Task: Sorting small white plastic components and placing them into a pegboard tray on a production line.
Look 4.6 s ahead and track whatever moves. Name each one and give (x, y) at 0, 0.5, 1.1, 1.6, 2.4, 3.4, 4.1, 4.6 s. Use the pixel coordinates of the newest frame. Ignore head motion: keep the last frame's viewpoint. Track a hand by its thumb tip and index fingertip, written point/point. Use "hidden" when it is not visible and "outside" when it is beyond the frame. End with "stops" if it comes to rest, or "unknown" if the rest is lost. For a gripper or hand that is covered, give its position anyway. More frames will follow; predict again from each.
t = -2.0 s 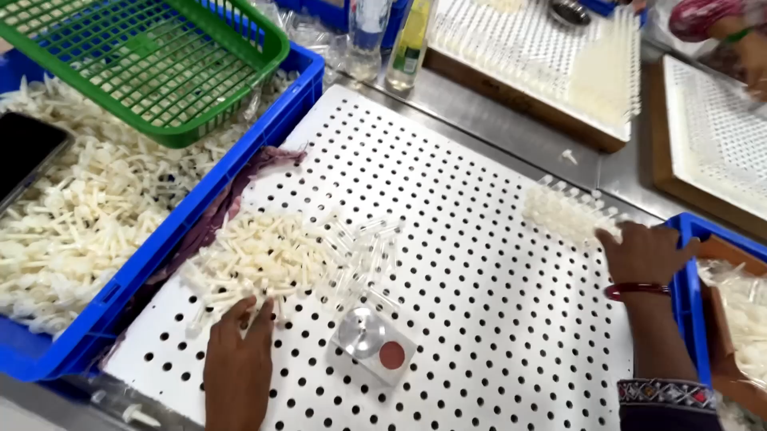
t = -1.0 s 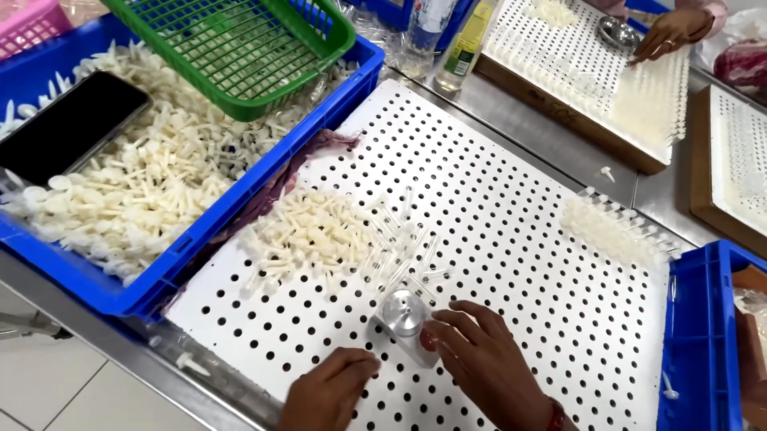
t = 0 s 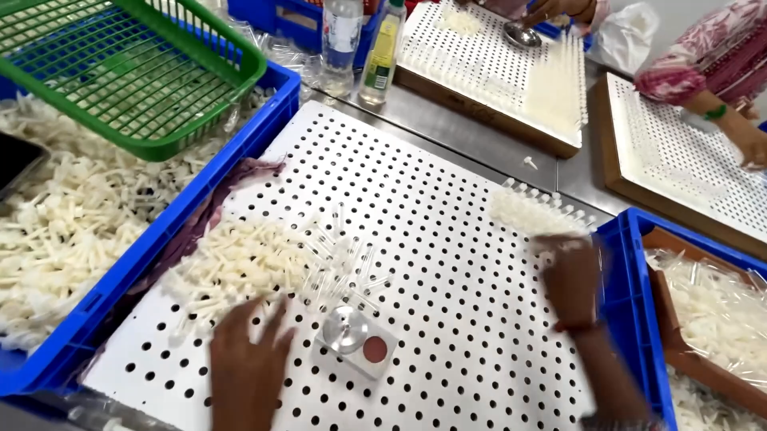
clear plastic tube: (539, 256) (590, 233) (597, 237) (587, 238) hidden hidden hidden hidden
bunch of clear plastic tubes: (342, 266) (342, 266) (342, 266) (342, 266) (342, 266) (361, 274) (382, 286) (382, 286)
white plastic spike cap: hidden hidden hidden hidden hidden hidden (298, 396) (333, 401)
left hand: (291, 331)/(281, 301) (275, 316)/(269, 293) (285, 324)/(270, 321) (272, 325)/(259, 307) (286, 322)/(285, 311) (300, 328)/(281, 314) (289, 418)/(292, 402) (332, 425)/(339, 405)
right hand: (550, 263)/(543, 254) (590, 235)/(597, 232) (596, 240)/(601, 237) (584, 238)/(591, 236) (488, 238)/(504, 205) (352, 252)/(358, 230) (409, 369)/(397, 341) (403, 361)/(390, 335)

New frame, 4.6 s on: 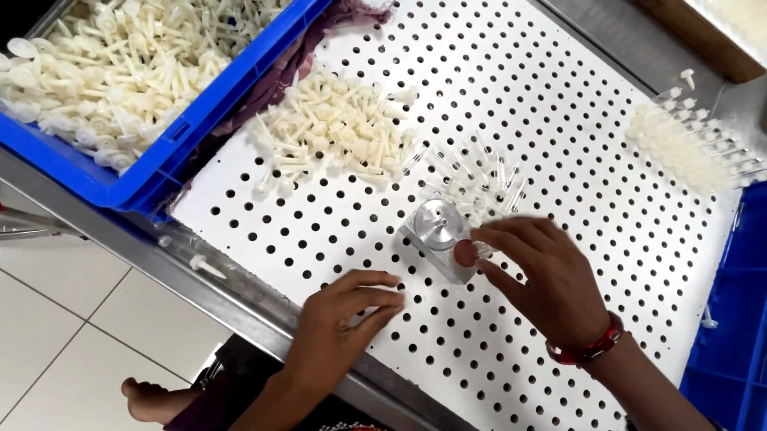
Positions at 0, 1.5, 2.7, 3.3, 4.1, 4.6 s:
clear plastic tube: (482, 249) (728, 195) hidden hidden hidden hidden
clear plastic tube: hidden hidden (525, 220) (475, 254) (650, 150) hidden
left hand: (395, 311)/(404, 294) (379, 189)/(379, 154) (376, 194)/(371, 173) (413, 275)/(418, 258) (347, 206)/(383, 151) (383, 185)/(375, 163)
right hand: (483, 268)/(475, 238) (731, 207)/(743, 205) (514, 230)/(528, 206) (477, 274)/(477, 249) (628, 142)/(637, 134) (594, 147)/(617, 126)

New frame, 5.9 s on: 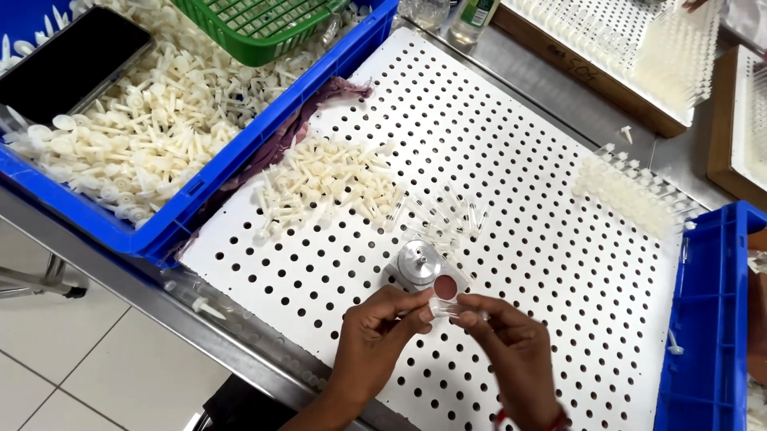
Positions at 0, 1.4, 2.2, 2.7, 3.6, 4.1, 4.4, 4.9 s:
white plastic spike cap: hidden hidden (391, 301) (429, 301) hidden hidden hidden hidden
clear plastic tube: hidden hidden hidden hidden hidden (471, 279) (458, 293) (453, 299)
white plastic spike cap: hidden hidden hidden hidden hidden hidden (388, 292) (432, 297)
left hand: (427, 316)/(433, 295) (340, 231)/(355, 206) (389, 313)/(393, 294) (420, 309)/(430, 296) (353, 227)/(374, 191) (366, 231)/(371, 212) (405, 303)/(389, 293) (422, 298)/(429, 296)
right hand: (464, 320)/(462, 303) (482, 246)/(475, 226) (450, 305)/(449, 279) (452, 319)/(455, 300) (561, 218)/(571, 195) (474, 287)/(474, 264) (455, 305)/(450, 274) (454, 311)/(450, 295)

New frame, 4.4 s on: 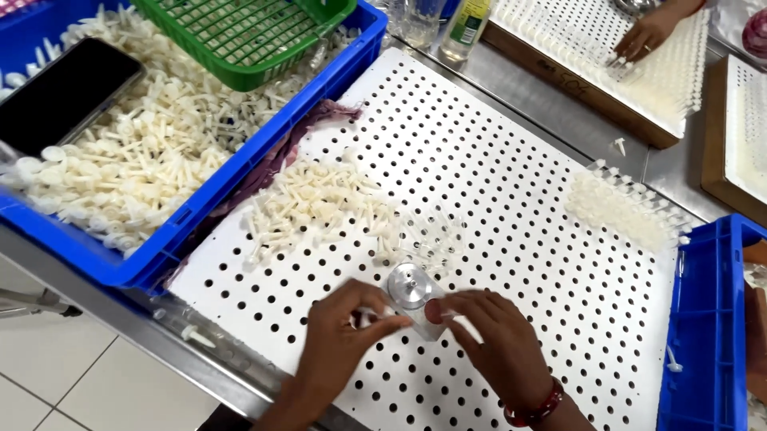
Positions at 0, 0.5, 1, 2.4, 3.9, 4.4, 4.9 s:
clear plastic tube: (451, 315) (446, 321) (619, 233) hidden hidden hidden hidden
white plastic spike cap: (381, 315) (425, 319) hidden hidden hidden hidden hidden
clear plastic tube: hidden hidden hidden (448, 307) (654, 229) hidden hidden
left hand: (398, 326)/(382, 316) (415, 320)/(422, 318) (375, 255)/(377, 248) (332, 347)/(347, 332) (332, 267)/(329, 239) (325, 263)/(336, 244) (301, 310)/(305, 291)
right hand: (448, 328)/(442, 296) (448, 334)/(443, 317) (607, 231)/(617, 234) (446, 320)/(441, 295) (644, 229)/(652, 229) (542, 220)/(548, 196) (491, 278)/(489, 270)

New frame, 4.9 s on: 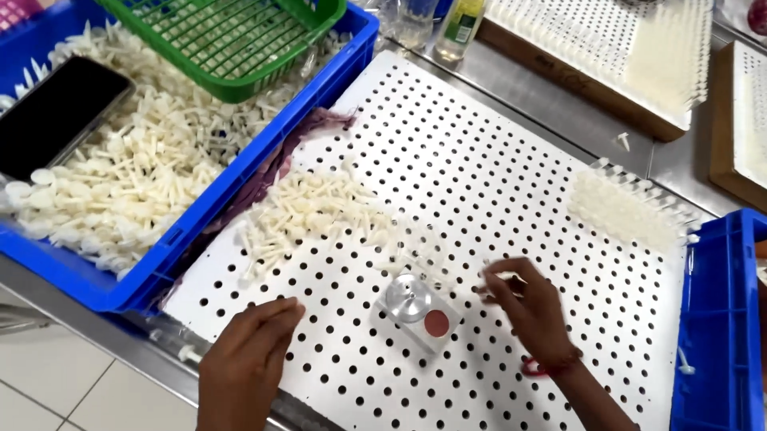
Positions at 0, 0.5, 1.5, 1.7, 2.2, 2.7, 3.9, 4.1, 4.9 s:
clear plastic tube: (494, 283) (441, 331) (556, 253) (650, 243) hidden hidden hidden hidden hidden
clear plastic tube: hidden hidden hidden hidden hidden hidden (448, 324) (601, 255) hidden
white plastic spike cap: hidden hidden hidden hidden hidden (315, 337) (435, 333) hidden hidden
left hand: (293, 326)/(296, 307) (329, 371)/(337, 354) (307, 298)/(292, 270) (280, 306)/(260, 271) (303, 308)/(306, 280) (333, 335)/(316, 328) (424, 346)/(432, 328) (351, 296)/(346, 264) (350, 317)/(353, 298)
right hand: (488, 283)/(485, 274) (444, 340)/(433, 310) (567, 260)/(566, 242) (644, 241)/(656, 244) (433, 278)/(438, 274) (470, 300)/(478, 280) (465, 324)/(456, 309) (601, 261)/(599, 248) (443, 262)/(446, 254)

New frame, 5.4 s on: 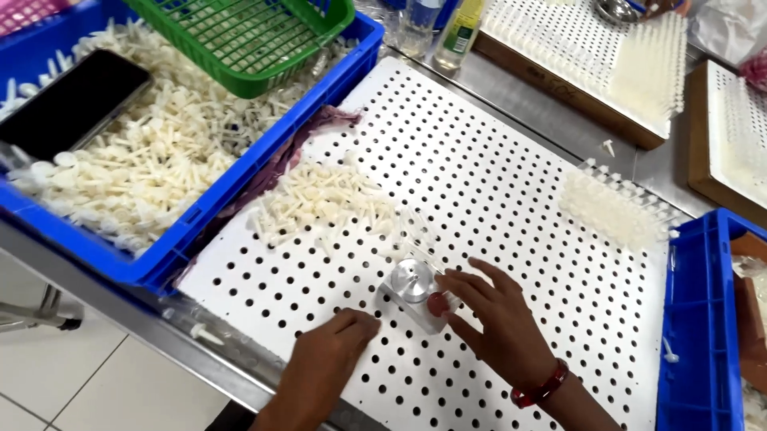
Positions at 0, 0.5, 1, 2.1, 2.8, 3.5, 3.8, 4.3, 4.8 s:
clear plastic tube: (451, 300) (443, 326) (557, 263) hidden hidden hidden hidden hidden hidden
white plastic spike cap: (390, 298) (422, 323) hidden hidden hidden hidden hidden hidden hidden
clear plastic tube: hidden hidden hidden hidden (476, 288) (459, 301) (449, 307) (468, 268) hidden
white plastic spike cap: hidden hidden hidden hidden hidden (393, 324) (428, 304) hidden hidden
left hand: (366, 342)/(375, 329) (412, 327)/(422, 311) (380, 292)/(392, 258) (367, 280)/(371, 267) (322, 345)/(324, 331) (386, 341)/(390, 331) (419, 313)/(424, 294) (401, 300)/(410, 284) (335, 270)/(332, 249)
right hand: (448, 317)/(441, 281) (447, 339)/(450, 320) (565, 272)/(570, 253) (426, 243)/(420, 209) (484, 291)/(480, 279) (455, 312)/(451, 291) (465, 310)/(449, 295) (468, 278)/(462, 263) (522, 209)/(544, 182)

